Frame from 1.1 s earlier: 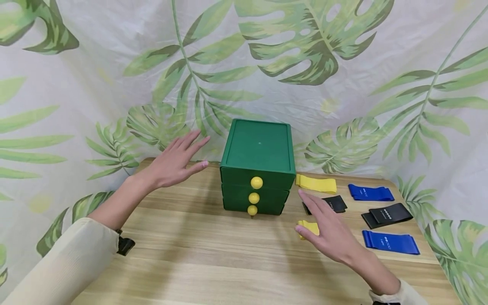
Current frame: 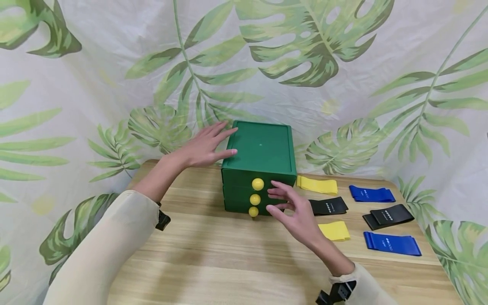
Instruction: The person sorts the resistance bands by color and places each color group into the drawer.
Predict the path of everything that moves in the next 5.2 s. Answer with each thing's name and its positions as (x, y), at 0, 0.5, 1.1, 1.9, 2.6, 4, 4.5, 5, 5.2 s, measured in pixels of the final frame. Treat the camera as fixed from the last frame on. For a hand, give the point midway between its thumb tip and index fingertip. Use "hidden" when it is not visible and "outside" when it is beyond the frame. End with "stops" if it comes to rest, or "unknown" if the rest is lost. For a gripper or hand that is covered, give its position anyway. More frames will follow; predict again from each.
green drawer with yellow knob: (258, 180) (258, 180) (258, 180) (258, 181) (257, 189) (255, 205) stops
left hand: (228, 141) (237, 139) (240, 143) unknown
right hand: (260, 194) (253, 189) (248, 186) (247, 185) (247, 197) (244, 221) (250, 224) (283, 230) (298, 227)

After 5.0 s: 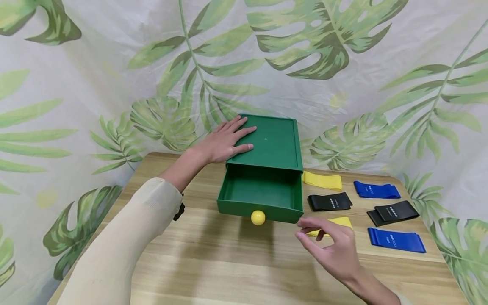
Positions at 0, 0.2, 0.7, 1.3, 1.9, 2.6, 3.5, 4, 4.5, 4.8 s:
yellow resistance band: (330, 225) (330, 225) (330, 225) (330, 225) (330, 225) (326, 227) (326, 227) (325, 221) (328, 214) (329, 208)
right hand: (289, 226) (304, 224) (320, 219) (331, 222) (333, 222) (330, 225) (329, 217) (328, 209) (328, 203) (329, 196)

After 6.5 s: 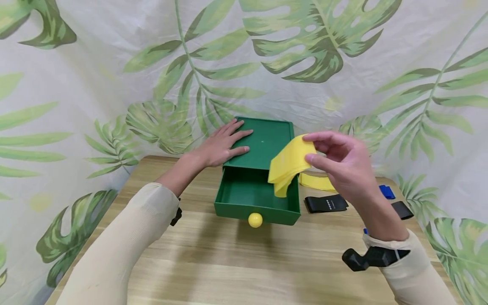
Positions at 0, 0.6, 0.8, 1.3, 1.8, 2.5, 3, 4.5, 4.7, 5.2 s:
yellow resistance band: (290, 161) (252, 164) (242, 167) (238, 179) (245, 187) (252, 190) stops
right hand: (293, 149) (254, 152) (242, 154) (238, 167) (249, 178) (259, 179) (282, 163) (319, 169) (320, 173) (321, 178)

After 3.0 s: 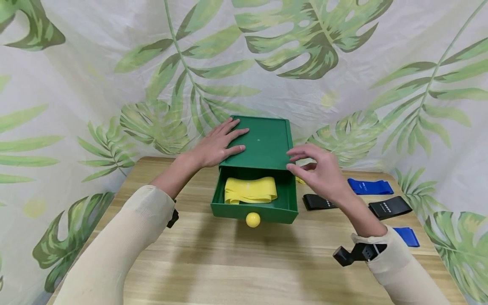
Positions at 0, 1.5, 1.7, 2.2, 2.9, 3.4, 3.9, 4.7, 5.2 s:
yellow resistance band: (300, 180) (300, 180) (300, 180) (300, 180) (312, 179) (312, 180) (311, 177) (319, 173) (325, 171)
right hand: (278, 162) (316, 166) (317, 170) (319, 175) (318, 178) (316, 178) (318, 173) (320, 161) (324, 156)

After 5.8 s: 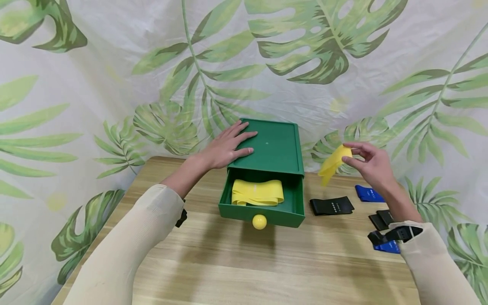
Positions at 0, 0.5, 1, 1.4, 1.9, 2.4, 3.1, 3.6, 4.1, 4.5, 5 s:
yellow resistance band: (335, 162) (336, 154) (335, 145) (324, 145) (291, 145) (271, 145) (250, 170) (257, 181) (266, 185) (268, 183) (276, 179)
right hand: (332, 151) (335, 143) (335, 135) (323, 135) (288, 141) (265, 146) (245, 164) (259, 176) (265, 181) (268, 182) (279, 180)

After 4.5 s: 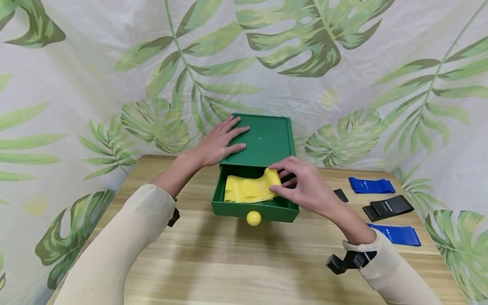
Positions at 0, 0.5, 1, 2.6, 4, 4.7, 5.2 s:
green drawer with yellow knob: (255, 207) (255, 207) (255, 207) (255, 207) (257, 185) (258, 176) (258, 176)
right hand: (260, 180) (272, 177) (271, 193) (244, 222) (247, 193) (248, 182) (248, 180)

